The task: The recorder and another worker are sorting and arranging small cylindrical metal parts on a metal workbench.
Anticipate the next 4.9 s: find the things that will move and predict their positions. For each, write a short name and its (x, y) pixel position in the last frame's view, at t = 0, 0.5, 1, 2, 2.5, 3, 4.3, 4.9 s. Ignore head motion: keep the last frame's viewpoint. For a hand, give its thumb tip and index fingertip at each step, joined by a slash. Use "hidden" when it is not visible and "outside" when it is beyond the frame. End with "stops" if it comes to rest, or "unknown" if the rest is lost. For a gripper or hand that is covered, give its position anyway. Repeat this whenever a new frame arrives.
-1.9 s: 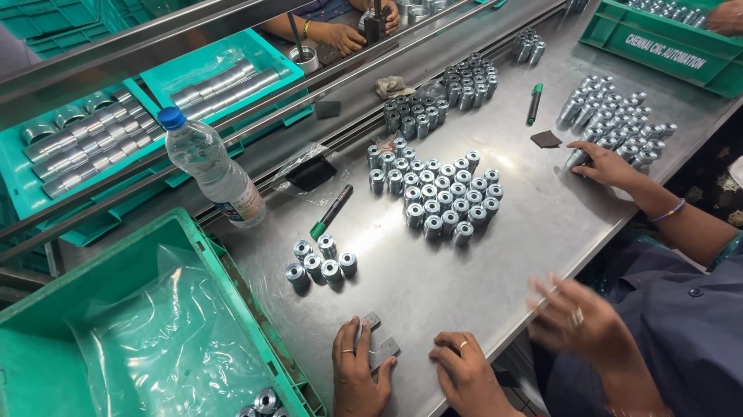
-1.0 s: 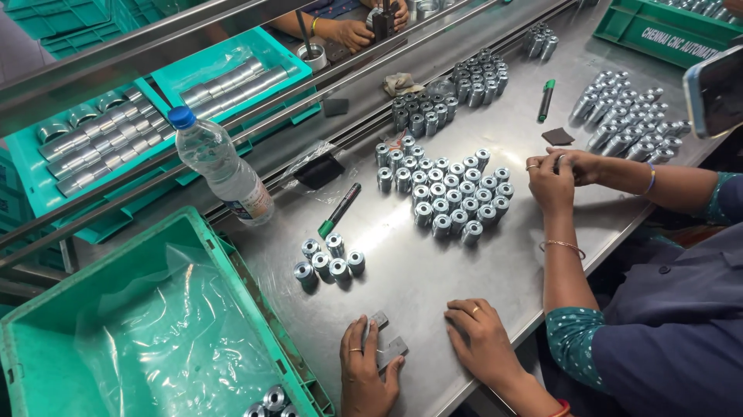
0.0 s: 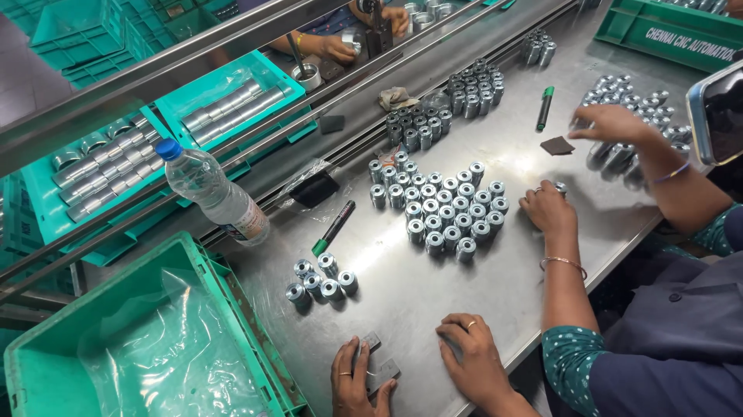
silver metal cylinder: (466, 249) (466, 249) (445, 293) (345, 292) stops
silver metal cylinder: (434, 243) (434, 243) (434, 243) (431, 247) (406, 312) (385, 290) (335, 285) (335, 285)
silver metal cylinder: (452, 237) (452, 237) (452, 237) (452, 237) (452, 237) (452, 237) (395, 321) (336, 304)
right hand: (443, 344)/(441, 330) (456, 280)/(476, 250) (432, 303)/(445, 286) (430, 259)/(444, 244) (400, 317)/(411, 300) (387, 304)/(392, 280) (385, 331)/(391, 308) (469, 262)/(490, 236)

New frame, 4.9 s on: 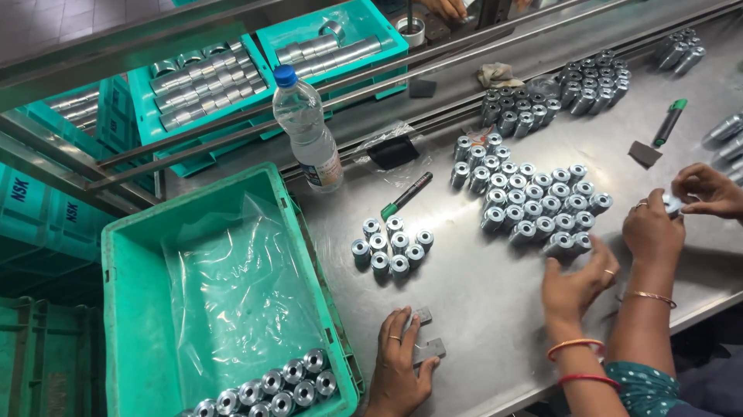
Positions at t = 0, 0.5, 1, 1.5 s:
silver metal cylinder: (557, 244) (521, 290) (452, 310) (425, 271)
silver metal cylinder: (579, 243) (579, 243) (579, 243) (539, 256)
right hand: (549, 259)/(584, 236) (513, 295)/(532, 282) (441, 320)/(445, 298) (535, 253)/(561, 243)

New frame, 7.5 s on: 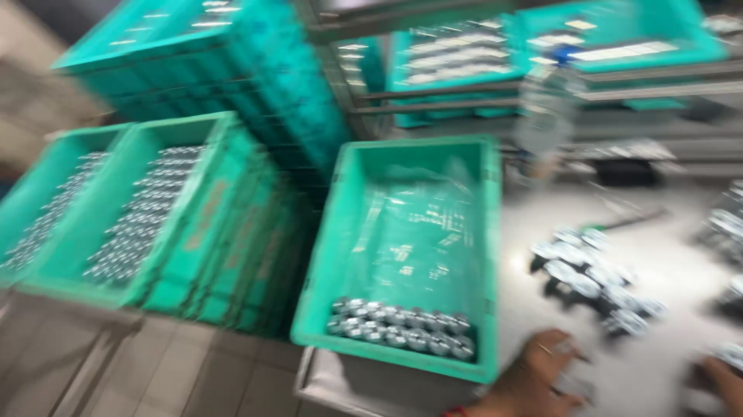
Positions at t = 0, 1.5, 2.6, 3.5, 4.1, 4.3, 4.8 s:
silver metal cylinder: hidden outside (665, 325) (583, 303) stops
silver metal cylinder: hidden hidden hidden hidden (646, 330) (604, 358) (532, 261)
left hand: (570, 393)/(569, 356) (577, 392)/(581, 340) stops
right hand: (697, 363)/(718, 361) (734, 304)/(730, 267) (644, 334)/(665, 309) (689, 244)/(695, 209) (614, 339)/(633, 332) (583, 365)/(598, 350) (604, 308)/(603, 284)

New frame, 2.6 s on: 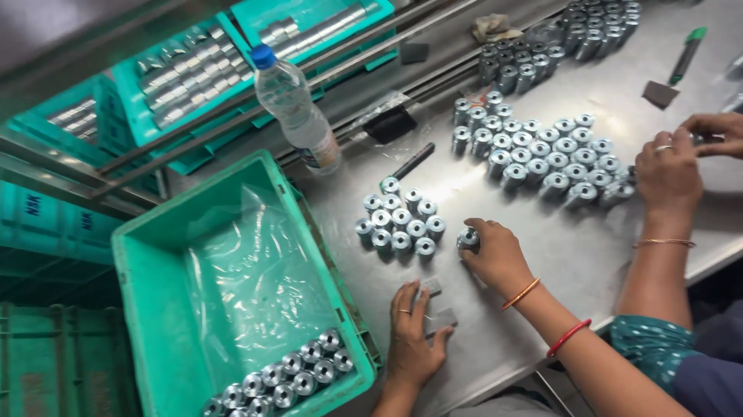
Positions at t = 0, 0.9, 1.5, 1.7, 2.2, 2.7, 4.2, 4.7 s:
silver metal cylinder: (468, 239) (406, 262) stops
silver metal cylinder: hidden hidden (454, 255) (438, 299) (352, 253) stops
right hand: (461, 255)/(463, 226) (452, 168)/(440, 140) (448, 270)/(458, 255) (438, 309)/(442, 288) (431, 250)/(422, 231) (472, 122)/(461, 102) (459, 143)/(448, 140) (448, 176)/(439, 160)

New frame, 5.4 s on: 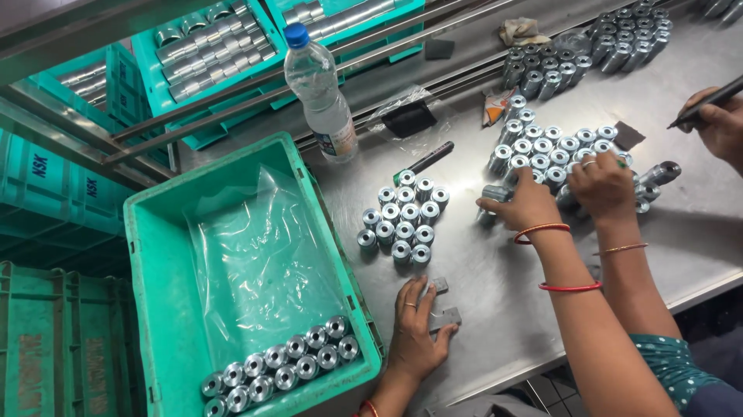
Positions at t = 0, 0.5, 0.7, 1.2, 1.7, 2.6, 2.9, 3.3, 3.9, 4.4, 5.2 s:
silver metal cylinder: (496, 195) (474, 194) (462, 193) (490, 273) (470, 262) (441, 228) (441, 228) (441, 228) (441, 228) hidden hidden
silver metal cylinder: (486, 214) (485, 219) (485, 219) (485, 219) (485, 219) (471, 256) (459, 233) (459, 233) (459, 233) hidden hidden
silver metal cylinder: hidden hidden hidden hidden hidden (626, 207) (626, 207) (621, 208) (463, 286) (474, 215) (474, 215)
silver metal cylinder: hidden hidden hidden hidden hidden hidden hidden hidden (594, 198) (594, 198) (492, 269)
left hand: (452, 329)/(433, 288) (453, 329)/(433, 289) (453, 330)/(434, 288) (453, 326)/(431, 285) (452, 329)/(432, 287) (449, 326)/(430, 286) (450, 326)/(431, 285) (451, 324)/(432, 285) (453, 320)/(436, 281) (458, 318)/(440, 279) (458, 315)/(442, 278)
right hand: (481, 207)/(512, 174) (470, 202)/(492, 188) (461, 202)/(470, 184) (484, 280)/(492, 261) (459, 276)/(464, 252) (460, 270)/(466, 251) (524, 242)/(550, 216) (605, 210)/(640, 206) (457, 291)/(462, 271) (542, 224)/(562, 199) (480, 276)/(492, 258)

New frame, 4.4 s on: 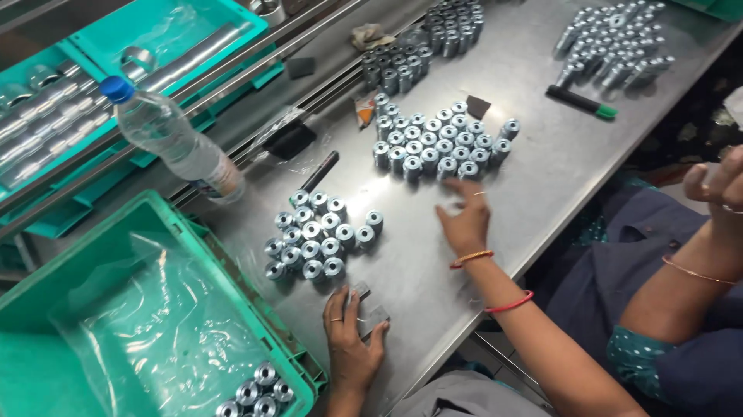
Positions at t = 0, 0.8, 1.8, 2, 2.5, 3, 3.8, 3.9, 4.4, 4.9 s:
silver metal cylinder: (467, 173) (399, 268) (364, 240) (364, 240) (364, 240) (364, 240) hidden hidden hidden hidden
silver metal cylinder: hidden hidden (476, 171) (470, 185) (377, 293) (378, 241) (370, 249) (370, 249) hidden hidden
silver metal cylinder: hidden hidden hidden hidden hidden hidden (454, 196) (434, 214) (370, 248) (379, 251)
right hand: (434, 211)/(443, 184) (391, 278)/(398, 257) (414, 215)/(401, 187) (463, 195)/(475, 174) (374, 302)/(378, 280) (386, 252)/(380, 226) (456, 204)/(468, 196) (446, 221)/(448, 207) (367, 233)/(370, 211) (371, 235)/(383, 215)

